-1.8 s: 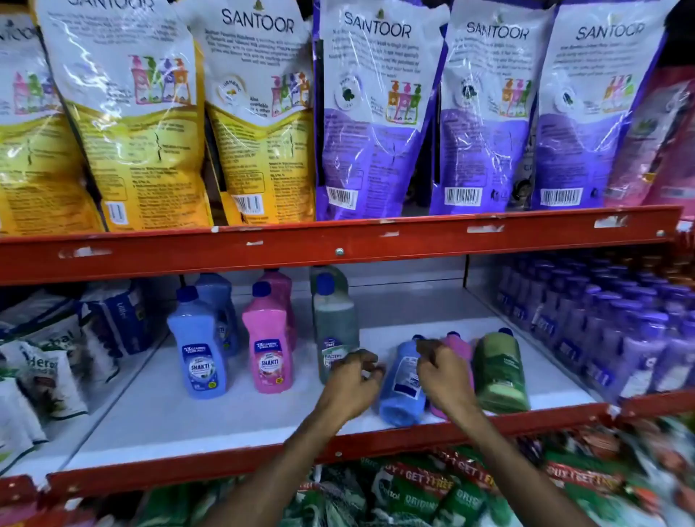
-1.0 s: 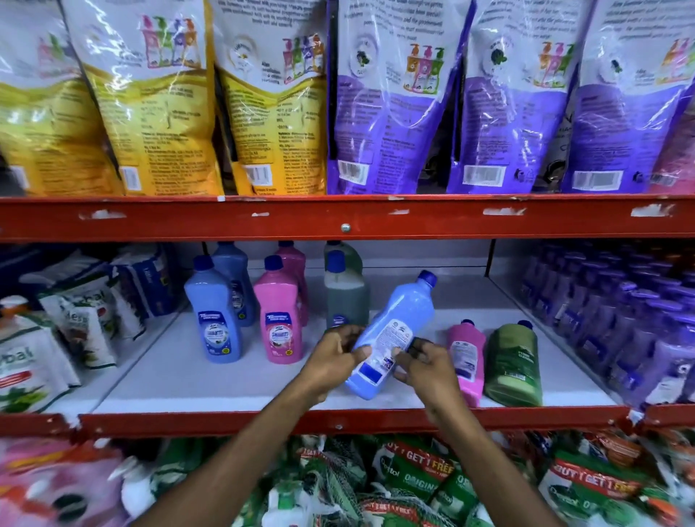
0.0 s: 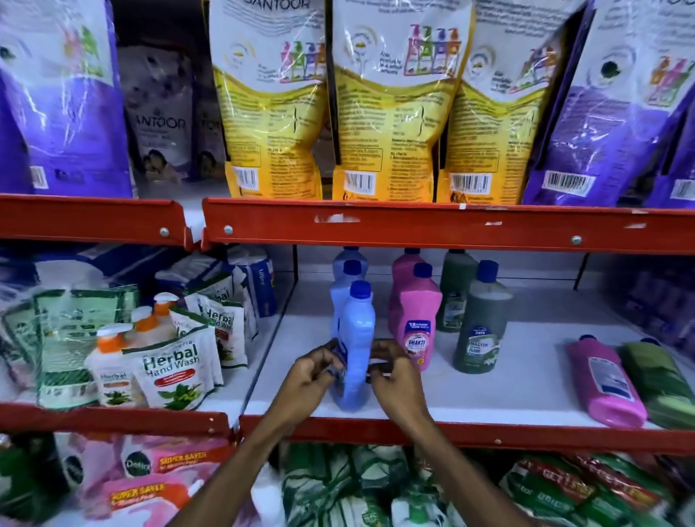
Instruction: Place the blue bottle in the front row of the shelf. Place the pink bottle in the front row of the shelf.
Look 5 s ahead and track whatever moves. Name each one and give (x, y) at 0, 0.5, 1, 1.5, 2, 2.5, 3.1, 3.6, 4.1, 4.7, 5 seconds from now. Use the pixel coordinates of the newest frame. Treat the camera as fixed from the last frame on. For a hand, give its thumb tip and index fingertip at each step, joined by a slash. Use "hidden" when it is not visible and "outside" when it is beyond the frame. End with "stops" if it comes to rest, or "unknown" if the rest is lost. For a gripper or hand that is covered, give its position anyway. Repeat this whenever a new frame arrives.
pink cleaner bottle: (606, 381) (606, 381) (606, 381) (606, 381) (602, 375) (587, 373) (432, 349) (436, 352) (433, 352) (429, 357) (430, 358)
left hand: (328, 377)/(336, 375) (355, 385)/(337, 352) (349, 391)/(335, 358) (419, 387)/(421, 382) (603, 376)/(600, 389) (592, 376)/(592, 373) (427, 377)/(413, 354) (426, 383)/(426, 371) (442, 381)/(412, 362) (431, 388)/(414, 363) (491, 427)/(479, 368)
right hand: (379, 373)/(366, 352) (383, 375)/(369, 354) (380, 387)/(365, 365) (491, 379)/(488, 353) (626, 387)/(616, 382) (622, 379)/(618, 362) (457, 358)/(453, 334) (458, 388)/(454, 353) (457, 376)/(449, 348) (454, 399)/(444, 368) (524, 394)/(533, 343)

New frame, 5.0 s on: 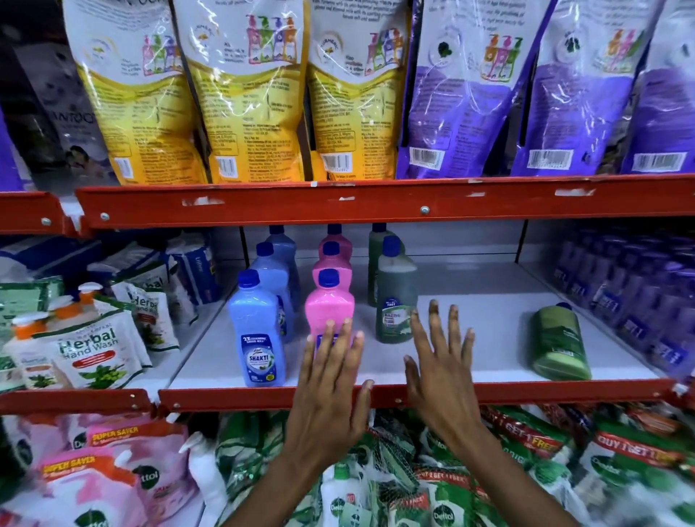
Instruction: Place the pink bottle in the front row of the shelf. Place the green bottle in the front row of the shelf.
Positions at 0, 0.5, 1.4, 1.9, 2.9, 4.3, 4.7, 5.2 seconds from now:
green cleaner bottle: (558, 342) (558, 342) (441, 313) (416, 316) (407, 322) stops
left hand: (368, 384)/(356, 332) (525, 348)/(512, 309) (438, 349)/(428, 312) (396, 337)/(402, 327) (410, 358)/(393, 336) (362, 368)/(310, 337) (312, 386)/(281, 363) (287, 370)/(239, 337)
right hand: (410, 355)/(418, 309) (576, 356)/(586, 322) (455, 337)/(459, 307) (435, 339)/(437, 314) (431, 355)/(422, 335) (380, 363)/(430, 326) (371, 377)/(413, 337) (304, 360)/(358, 337)

